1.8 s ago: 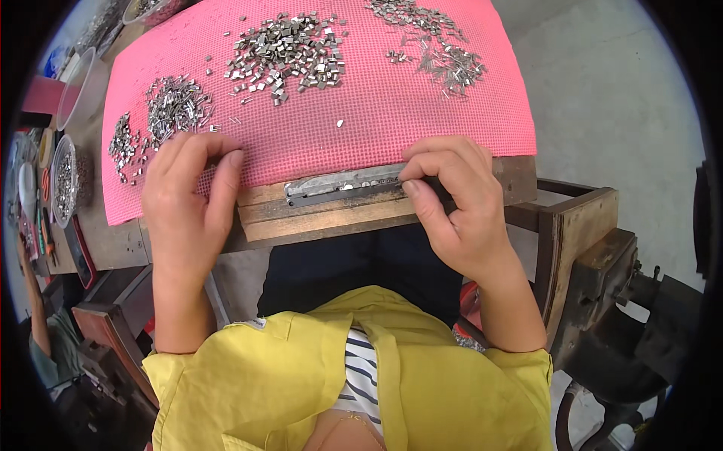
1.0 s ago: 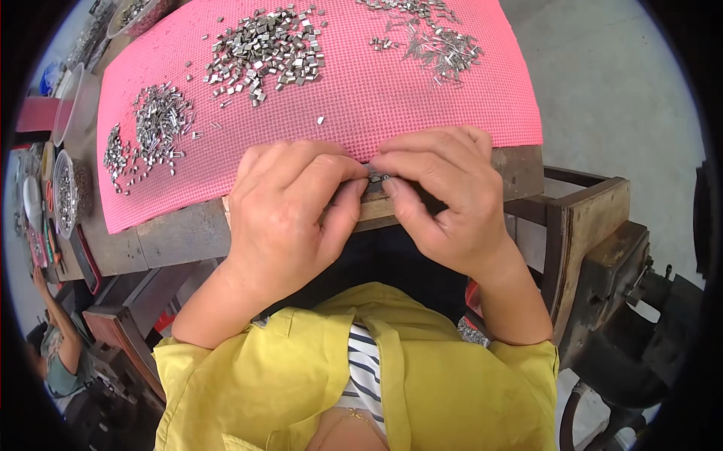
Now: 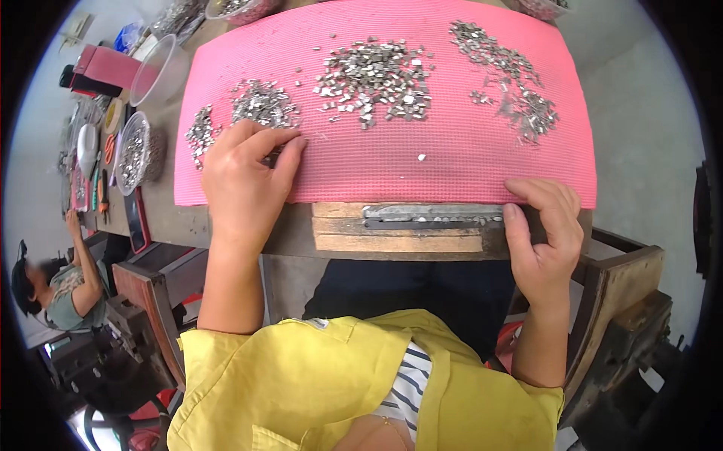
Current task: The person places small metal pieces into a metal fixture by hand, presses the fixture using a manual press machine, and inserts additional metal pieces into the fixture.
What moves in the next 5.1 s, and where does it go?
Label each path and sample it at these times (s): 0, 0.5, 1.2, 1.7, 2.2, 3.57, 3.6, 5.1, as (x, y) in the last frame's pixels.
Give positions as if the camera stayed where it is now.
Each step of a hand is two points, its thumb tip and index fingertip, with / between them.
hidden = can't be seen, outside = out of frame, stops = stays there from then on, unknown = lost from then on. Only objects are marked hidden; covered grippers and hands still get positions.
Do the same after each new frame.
left hand: (296, 142)/(290, 137) (308, 170)/(310, 160) (306, 167)/(305, 159) (429, 218)/(436, 209) (439, 220)/(446, 213) (479, 135)/(483, 126) (481, 134)/(484, 124) (445, 216)/(453, 209)
right hand: (512, 206)/(513, 189) (520, 156)/(523, 151) (511, 151)/(511, 145) (479, 225)/(485, 221) (479, 225)/(484, 219) (534, 187)/(538, 174) (531, 184)/(535, 171) (479, 219)/(490, 214)

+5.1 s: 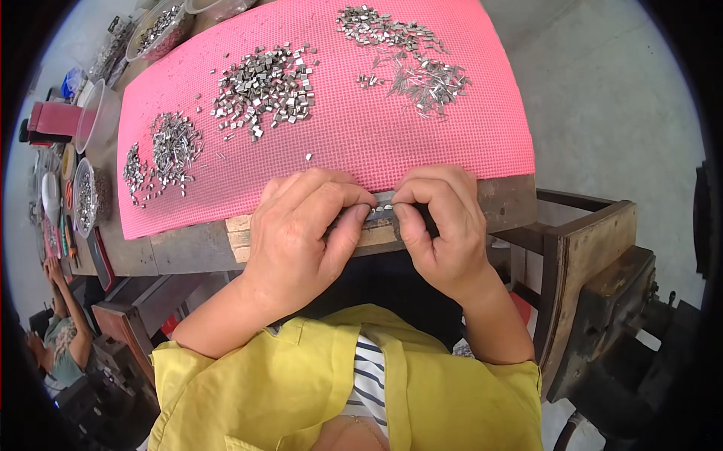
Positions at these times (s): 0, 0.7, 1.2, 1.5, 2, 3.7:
hinged metal fixture: (382, 210) (374, 207) (401, 214) (387, 211) (509, 361) (605, 308)
press handwheel: (587, 435) (587, 435) hidden hidden hidden (606, 426)
left hand: (355, 210)/(359, 202) (354, 218)/(363, 200) (380, 229)/(394, 189) (367, 232)/(388, 176) (505, 361)/(560, 355) (577, 306)/(592, 313)
right hand: (396, 207)/(402, 200) (389, 217)/(386, 195) (429, 222)/(424, 196) (442, 226)/(439, 187) (518, 384)/(495, 332) outside

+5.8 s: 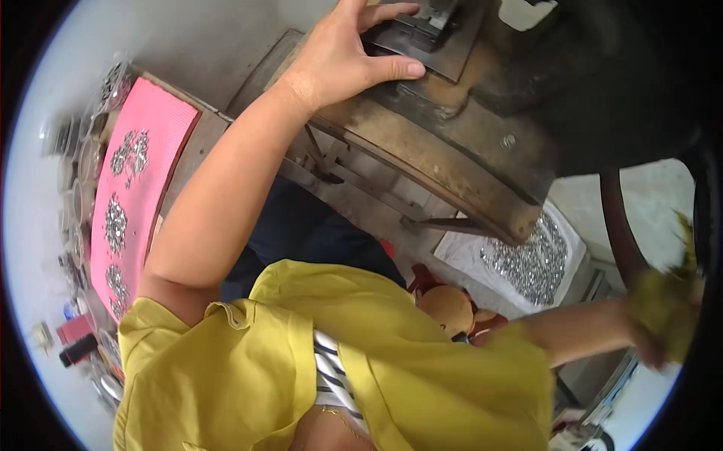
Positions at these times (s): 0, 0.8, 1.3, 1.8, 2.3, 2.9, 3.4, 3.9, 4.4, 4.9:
hinged metal fixture: (435, 20) (373, 70) (169, 258) (162, 221) (141, 254) (167, 240) (154, 226) (141, 231) (147, 220) (139, 234)
pressed metal link strip: hidden hidden hidden hidden (167, 210) (176, 215) (172, 207) (126, 82) hidden hidden
left hand: (421, 66)/outside (338, 96)/(333, 65) (200, 295)/(156, 235) (173, 243)/(153, 224) (144, 305)/(129, 299) (169, 251)/(139, 237) (162, 236)/(151, 221) (157, 233)/(136, 223) (164, 234)/(145, 222) (152, 246)/(140, 237)

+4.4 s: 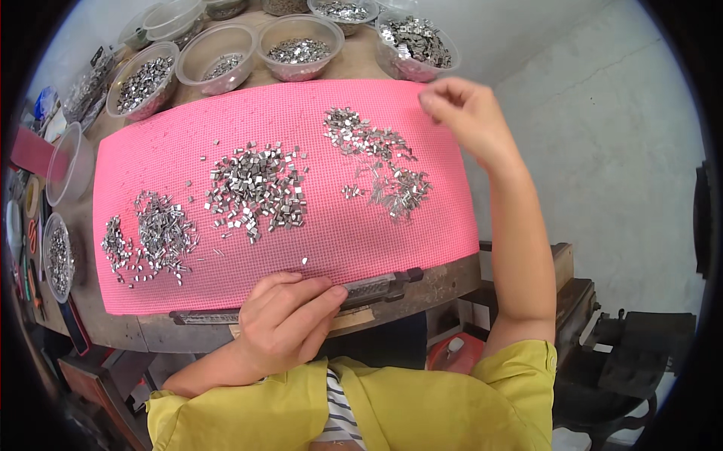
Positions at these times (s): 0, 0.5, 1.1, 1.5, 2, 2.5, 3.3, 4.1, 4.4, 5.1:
hinged metal fixture: (345, 293) (319, 301) (307, 304) stops
small metal piece: hidden hidden (458, 196) (446, 231) (395, 285) (388, 288) (377, 282) hidden hidden hidden
left hand: (326, 306)/(336, 290) (303, 310)/(308, 295) (314, 143)/(307, 129) (316, 134)/(306, 130) (318, 273)/(331, 256) (324, 260)/(324, 251) (357, 290)/(366, 285) (295, 168)/(293, 154) (285, 127)/(293, 117) (275, 135)/(296, 125)
right hand: (420, 99)/(418, 99) (408, 154)/(413, 152) (467, 191)/(463, 182) (452, 232)/(451, 227) (400, 286)/(403, 284) (394, 289)/(397, 287) (387, 284)/(389, 282) (387, 238)/(387, 231) (371, 170)/(363, 159) (361, 172)/(341, 167)

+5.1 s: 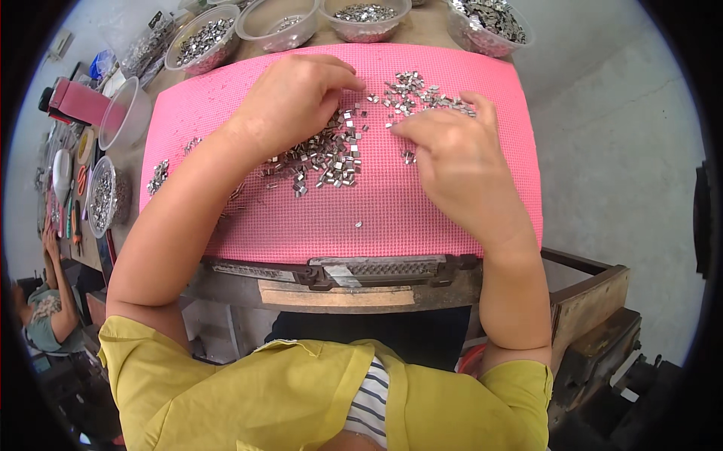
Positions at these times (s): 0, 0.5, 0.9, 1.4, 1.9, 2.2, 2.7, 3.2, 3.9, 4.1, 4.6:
left hand: (336, 93)/(359, 85) (363, 103)/(363, 94) (366, 97)/(359, 87) (355, 231)/(369, 222) (356, 229)/(358, 220) (354, 227)/(356, 215) (385, 274)/(391, 264) (402, 292)/(408, 289) outside outside (185, 228)/(174, 217)
right hand: (423, 140)/(402, 132) (402, 129)/(403, 124) (393, 120)/(388, 115) (447, 224)/(447, 219) (440, 274)/(442, 273) (418, 274)/(419, 268) (426, 274)/(423, 268) (448, 270)/(445, 263) (274, 267)/(260, 262) (241, 253)/(231, 249) (227, 232)/(235, 229)

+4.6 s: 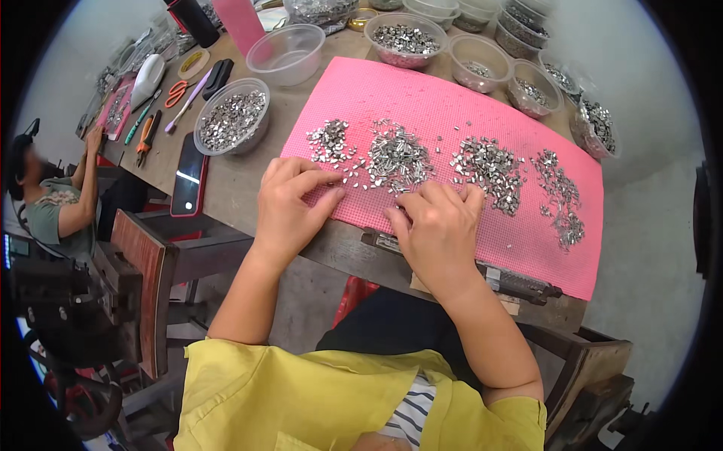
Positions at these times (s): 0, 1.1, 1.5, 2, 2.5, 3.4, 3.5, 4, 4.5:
left hand: (337, 191)/(334, 176) (347, 174)/(349, 167) (356, 211)/(363, 205) (360, 213)/(365, 206) (381, 218)/(386, 212) (477, 283)/(498, 274) (482, 289)/(501, 275) (178, 221)/(164, 184) (168, 159)/(163, 118)
right hand: (391, 212)/(403, 212) (418, 209)/(421, 204) (514, 278)/(521, 271) (509, 286)/(515, 279) (508, 288)/(513, 277) (517, 280)/(524, 273) (524, 282)/(529, 276) stops

